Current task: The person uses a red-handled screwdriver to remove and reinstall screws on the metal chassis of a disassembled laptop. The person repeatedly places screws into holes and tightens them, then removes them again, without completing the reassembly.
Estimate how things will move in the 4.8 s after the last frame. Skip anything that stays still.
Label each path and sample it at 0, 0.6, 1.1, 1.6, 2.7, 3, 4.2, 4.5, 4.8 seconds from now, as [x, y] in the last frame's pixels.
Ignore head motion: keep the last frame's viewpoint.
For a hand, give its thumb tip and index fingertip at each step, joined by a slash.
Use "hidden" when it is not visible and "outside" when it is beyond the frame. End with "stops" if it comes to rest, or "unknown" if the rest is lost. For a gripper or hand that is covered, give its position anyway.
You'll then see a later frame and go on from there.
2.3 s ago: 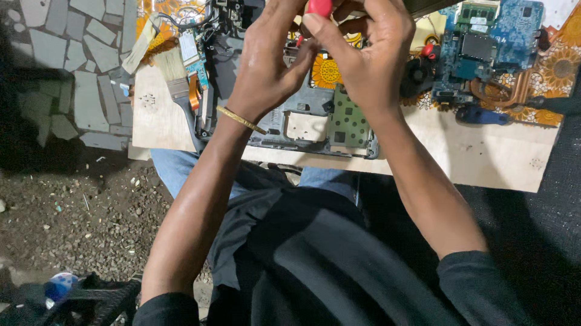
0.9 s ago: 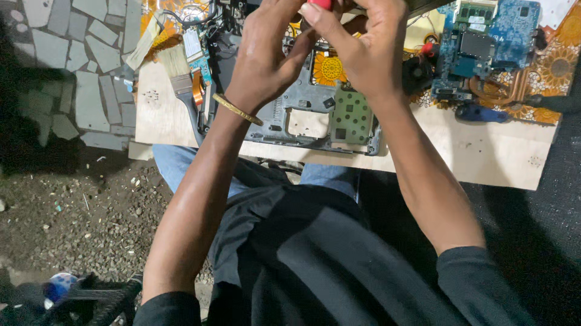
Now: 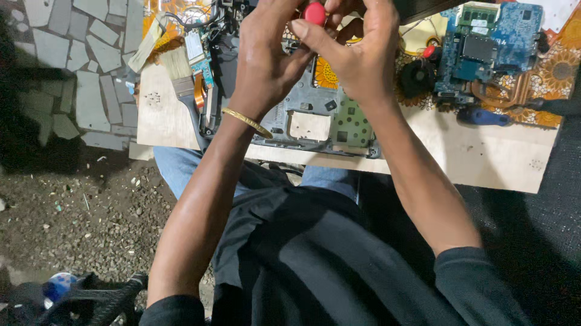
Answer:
red and tan screwdriver: [314, 16] [317, 15] [319, 9] [321, 7] [289, 12] [281, 34] [293, 26] [270, 29] [246, 33]
left hand: [315, 30]/[313, 3] [318, 34]/[311, 3] [314, 24]/[311, 9] [319, 20]/[319, 6] [295, 29]/outside [283, 43]/[287, 12] [291, 38]/[293, 31] [290, 25]/[296, 19] [237, 28]/[236, 15]
right hand: [297, 22]/[330, 11] [312, 17]/[323, 6] [308, 11]/outside [330, 23]/[331, 14] [300, 49]/[303, 42] [299, 50]/[302, 43] [301, 47]/[303, 41] stops

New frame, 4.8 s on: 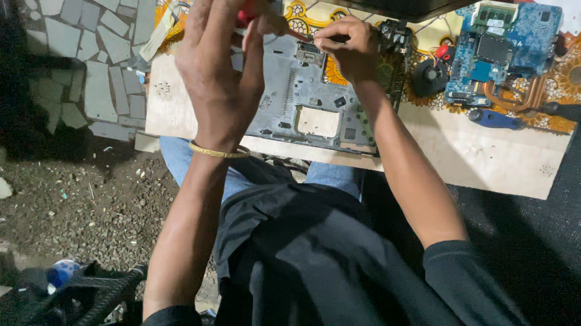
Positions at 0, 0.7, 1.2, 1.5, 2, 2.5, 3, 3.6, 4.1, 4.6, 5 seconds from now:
red and tan screwdriver: [263, 22] [222, 51] [212, 76] [246, 58] [271, 43] [272, 40] [258, 44] [211, 87] [191, 121] [231, 163] [285, 194]
left hand: [254, 16]/[255, 3] [189, 53]/[178, 31] [177, 79]/[163, 61] [225, 64]/[206, 42] [259, 46]/[249, 25] [260, 42]/[252, 24] [234, 48]/[221, 30] [175, 97]/[158, 83] [153, 134]/[135, 123] [215, 197]/[221, 170] [287, 217]/[284, 194]
right hand: [317, 42]/[315, 35] [316, 39]/[316, 42] [321, 36]/[320, 38] [326, 35]/[323, 38] [323, 39]/[319, 40] [322, 38]/[320, 40] [328, 42]/[319, 32] [320, 112]/[322, 110] [316, 128]/[315, 127] [346, 111]/[352, 101] [342, 114]/[342, 110]

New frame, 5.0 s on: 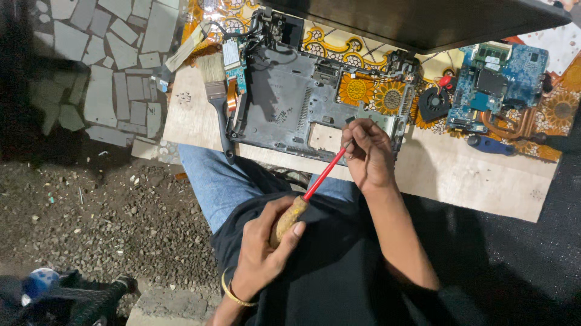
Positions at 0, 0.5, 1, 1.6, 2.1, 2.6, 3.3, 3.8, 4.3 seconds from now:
red and tan screwdriver: [300, 205] [298, 196] [299, 191] [303, 191] [307, 187] [299, 180] [298, 61] [312, 58] [313, 55]
left hand: [302, 226]/[298, 205] [299, 214]/[293, 199] [299, 209]/[294, 195] [305, 207]/[300, 191] [309, 207]/[301, 185] [303, 198]/[285, 181] [310, 58]/[292, 61] [323, 56]/[307, 55] [326, 54]/[310, 53]
right hand: [354, 131]/[353, 128] [356, 120]/[351, 136] [354, 119]/[346, 132] [353, 117]/[345, 131] [352, 117]/[344, 128] [360, 117]/[344, 114] [330, 69]/[333, 63] [323, 68]/[328, 63] [332, 62]/[328, 64]

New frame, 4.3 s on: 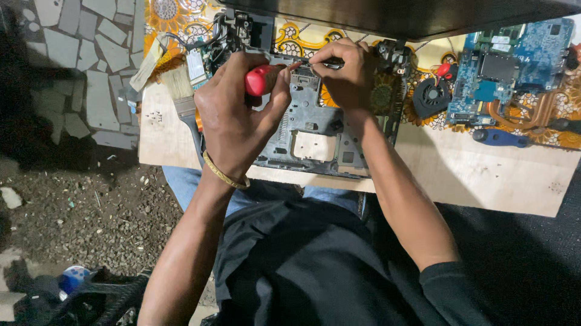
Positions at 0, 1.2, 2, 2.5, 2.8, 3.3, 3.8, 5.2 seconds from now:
red and tan screwdriver: [271, 76] [276, 72] [296, 43] [313, 50] [316, 63] [318, 51] hidden hidden
left hand: [286, 73]/[267, 74] [294, 70]/[275, 73] [303, 50]/[294, 37] [308, 73]/[320, 47] [314, 73]/[337, 26] [307, 65]/[316, 50] [327, 58]/[342, 33] [308, 60]/[328, 52]
right hand: [313, 61]/[309, 63] [308, 65]/[311, 66] [311, 67]/[311, 63] [316, 71]/[312, 63] [311, 67]/[311, 61] [306, 67]/[311, 58] [329, 64]/[323, 66] [305, 60]/[303, 40]

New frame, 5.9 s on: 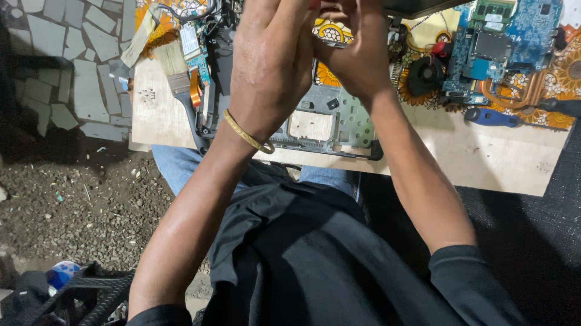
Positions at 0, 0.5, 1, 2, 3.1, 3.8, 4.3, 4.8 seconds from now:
red and tan screwdriver: [314, 5] hidden hidden [313, 10] [323, 0] [450, 72] [403, 138] [287, 115]
left hand: [304, 13]/[311, 10] [323, 23]/[335, 2] [300, 44]/outside [309, 21]/[307, 11] [330, 19]/[342, 0] [236, 149]/[247, 134] [267, 198]/[262, 197] [270, 186]/[266, 190]
right hand: [297, 28]/outside [311, 32]/outside [312, 36]/outside [310, 29]/outside [308, 39]/[311, 20] [422, 83]/[436, 60] [395, 129]/[390, 122] [249, 116]/[263, 117]

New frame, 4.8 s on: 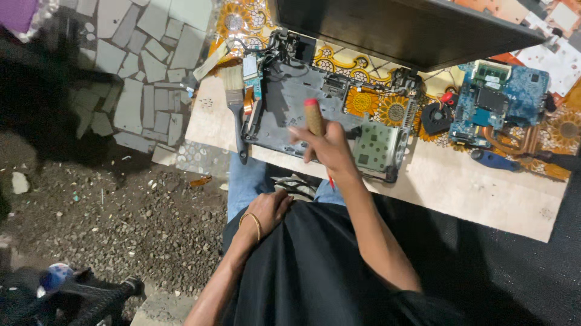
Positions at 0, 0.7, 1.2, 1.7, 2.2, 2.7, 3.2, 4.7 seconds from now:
red and tan screwdriver: [319, 133] [329, 78] [340, 69] [343, 81] [339, 97] [341, 92] [355, 70] [345, 65]
small blue circuit board with orange ribbon cable: [252, 75] [287, 76] [296, 75] [299, 65] [307, 55] [305, 59] [302, 54] [302, 72]
left hand: [290, 199]/[285, 203] [290, 199]/[288, 197] [291, 197]/[289, 196] [291, 199]/[290, 195] [265, 80]/[257, 59] [277, 45]/[271, 52] [281, 40]/[270, 48] [272, 81]/[272, 75]
right hand: [288, 129]/[298, 133] [306, 86]/[311, 82] [319, 77]/[325, 73] [325, 62]/[320, 63] [330, 69]/[328, 63] [337, 65]/[329, 62] [334, 52]/[342, 51] [325, 62]/[343, 65]

